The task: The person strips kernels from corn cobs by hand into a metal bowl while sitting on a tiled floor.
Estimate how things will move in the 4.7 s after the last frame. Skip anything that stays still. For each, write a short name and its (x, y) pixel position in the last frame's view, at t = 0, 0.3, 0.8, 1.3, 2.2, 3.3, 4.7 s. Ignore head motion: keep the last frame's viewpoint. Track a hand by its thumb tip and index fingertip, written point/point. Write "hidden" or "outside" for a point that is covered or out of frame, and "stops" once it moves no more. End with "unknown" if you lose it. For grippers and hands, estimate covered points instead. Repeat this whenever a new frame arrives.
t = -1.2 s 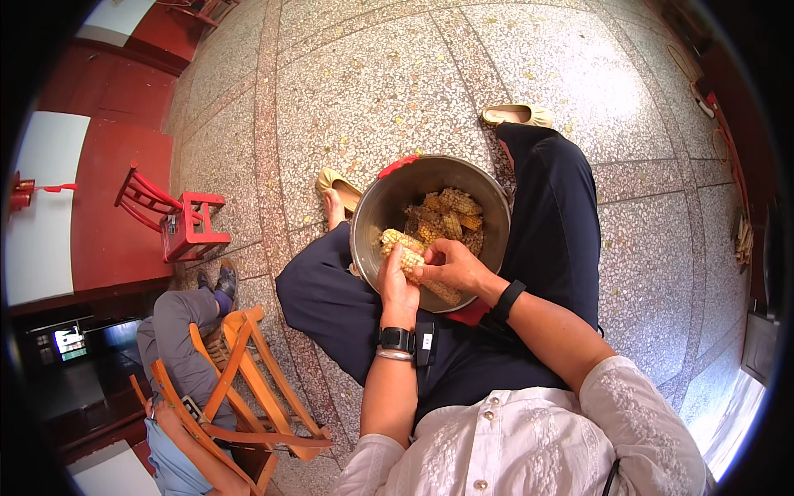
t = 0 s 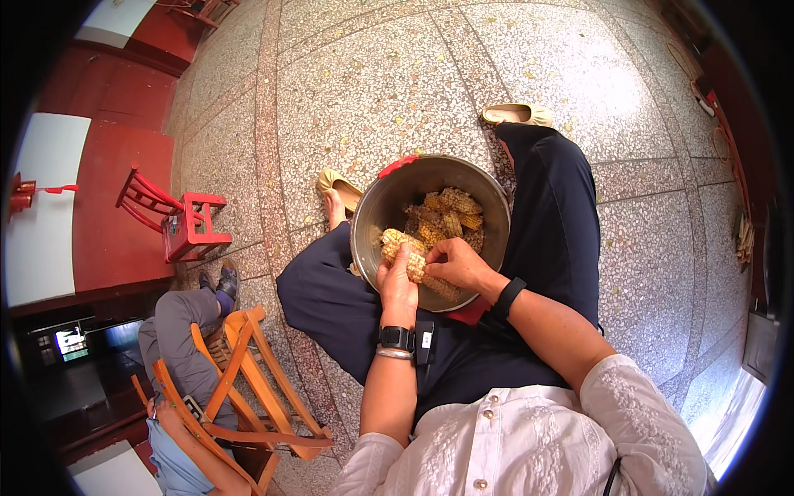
right hand: (430, 270)/(432, 265) (430, 272)/(433, 266) (432, 272)/(434, 267) (433, 244)/(439, 248) (419, 262)/(431, 265) (424, 268)/(427, 266) (424, 251)/(432, 256)

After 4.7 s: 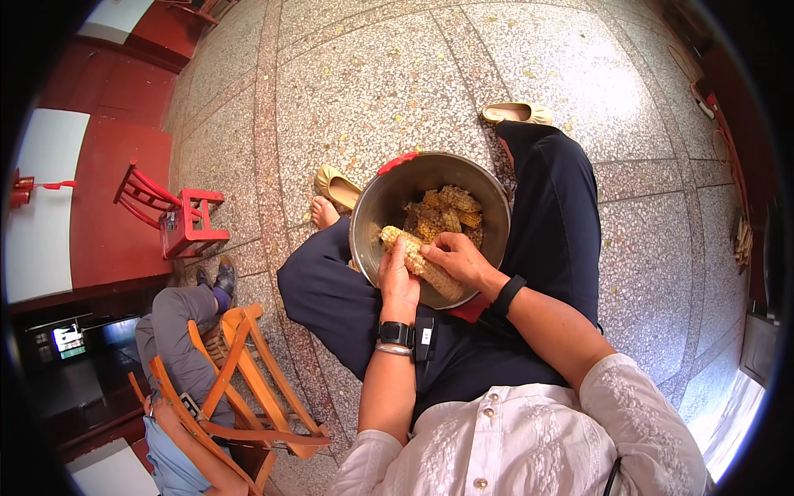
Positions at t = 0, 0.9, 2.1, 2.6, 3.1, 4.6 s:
right hand: (424, 248)/(432, 254) (429, 257)/(430, 260) (431, 261)/(433, 264) (433, 258)/(436, 261) (438, 238)/(441, 241) (429, 258)/(431, 258)

